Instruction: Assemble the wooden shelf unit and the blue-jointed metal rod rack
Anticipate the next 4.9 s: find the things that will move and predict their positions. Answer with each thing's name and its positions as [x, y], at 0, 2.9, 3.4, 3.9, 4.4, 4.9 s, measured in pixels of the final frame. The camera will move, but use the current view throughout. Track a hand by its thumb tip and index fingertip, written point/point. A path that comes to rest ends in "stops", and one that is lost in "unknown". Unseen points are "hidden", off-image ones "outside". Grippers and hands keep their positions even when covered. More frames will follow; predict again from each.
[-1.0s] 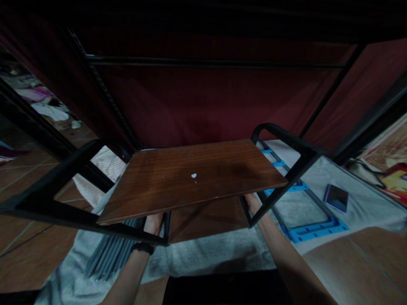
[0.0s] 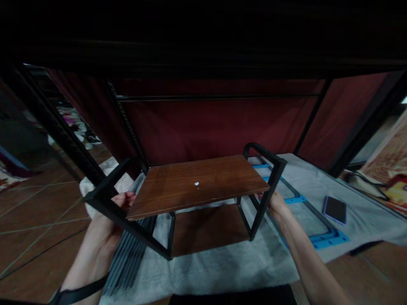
wooden shelf unit with black frame: [200, 197] hidden outside [375, 283] [370, 275] [370, 278]
left hand: [129, 198]/[130, 195] outside outside [360, 296]/[351, 303] [358, 293]/[354, 301] [354, 297]/[353, 304]

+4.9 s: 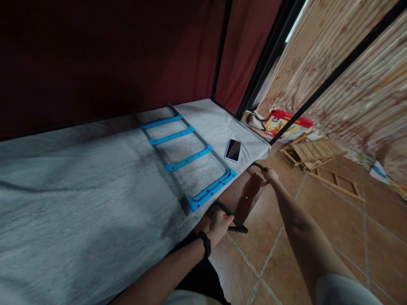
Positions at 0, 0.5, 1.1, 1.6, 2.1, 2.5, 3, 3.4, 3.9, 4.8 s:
wooden shelf unit with black frame: [243, 200] [244, 200] [243, 201] [237, 203] [233, 204] stops
gray ladder frame with blue crossbars: [183, 153] [183, 153] [183, 153] [183, 153] [183, 153] [177, 156] [102, 201] [60, 231] [71, 228] [62, 241]
left hand: [233, 218]/[232, 223] [232, 215]/[229, 222] [232, 218]/[228, 222] [215, 235]/[214, 239] [156, 227]/[163, 224] [126, 236]/[141, 229] [1, 300]/[51, 264] outside outside [56, 163]/[76, 172]
right hand: [262, 170]/[262, 170] [264, 174]/[267, 169] [263, 174]/[269, 168] [262, 170]/[262, 166] [227, 170]/[227, 170] [222, 171]/[225, 176] [154, 240]/[163, 238] [116, 261]/[132, 250] [121, 235]/[127, 226] [48, 265]/[79, 262]

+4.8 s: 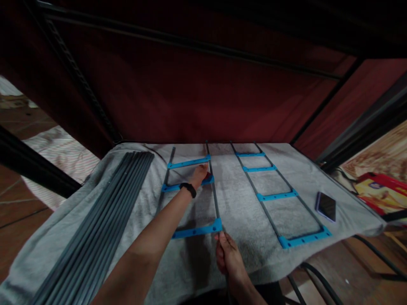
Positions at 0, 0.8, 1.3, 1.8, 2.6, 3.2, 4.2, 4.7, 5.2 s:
gray ladder frame with blue crossbars: [189, 216] [192, 215] [194, 216] [195, 217] [200, 218] [200, 219] [203, 223] [203, 224] [202, 219]
right hand: [222, 232]/[216, 241] [227, 225]/[220, 232] [232, 238]/[225, 233] [235, 244]/[228, 248] [206, 218]/[205, 215] [168, 196]/[167, 207] [172, 195]/[173, 207] [172, 206]/[169, 214] [183, 208]/[185, 206]

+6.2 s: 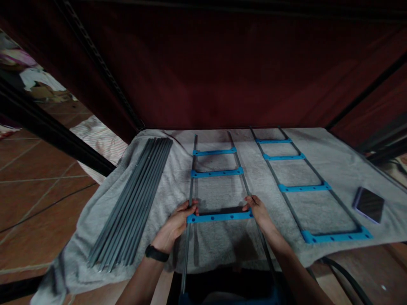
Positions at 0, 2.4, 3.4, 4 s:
gray ladder frame with blue crossbars: [219, 207] [215, 204] [210, 194] [210, 195]
left hand: [199, 208]/[198, 204] [182, 242]/[180, 233] [181, 225]/[179, 219] [164, 221]/[162, 216]
right hand: [245, 196]/[245, 201] [260, 222]/[256, 219] [251, 240]/[246, 232] [249, 236]/[246, 231]

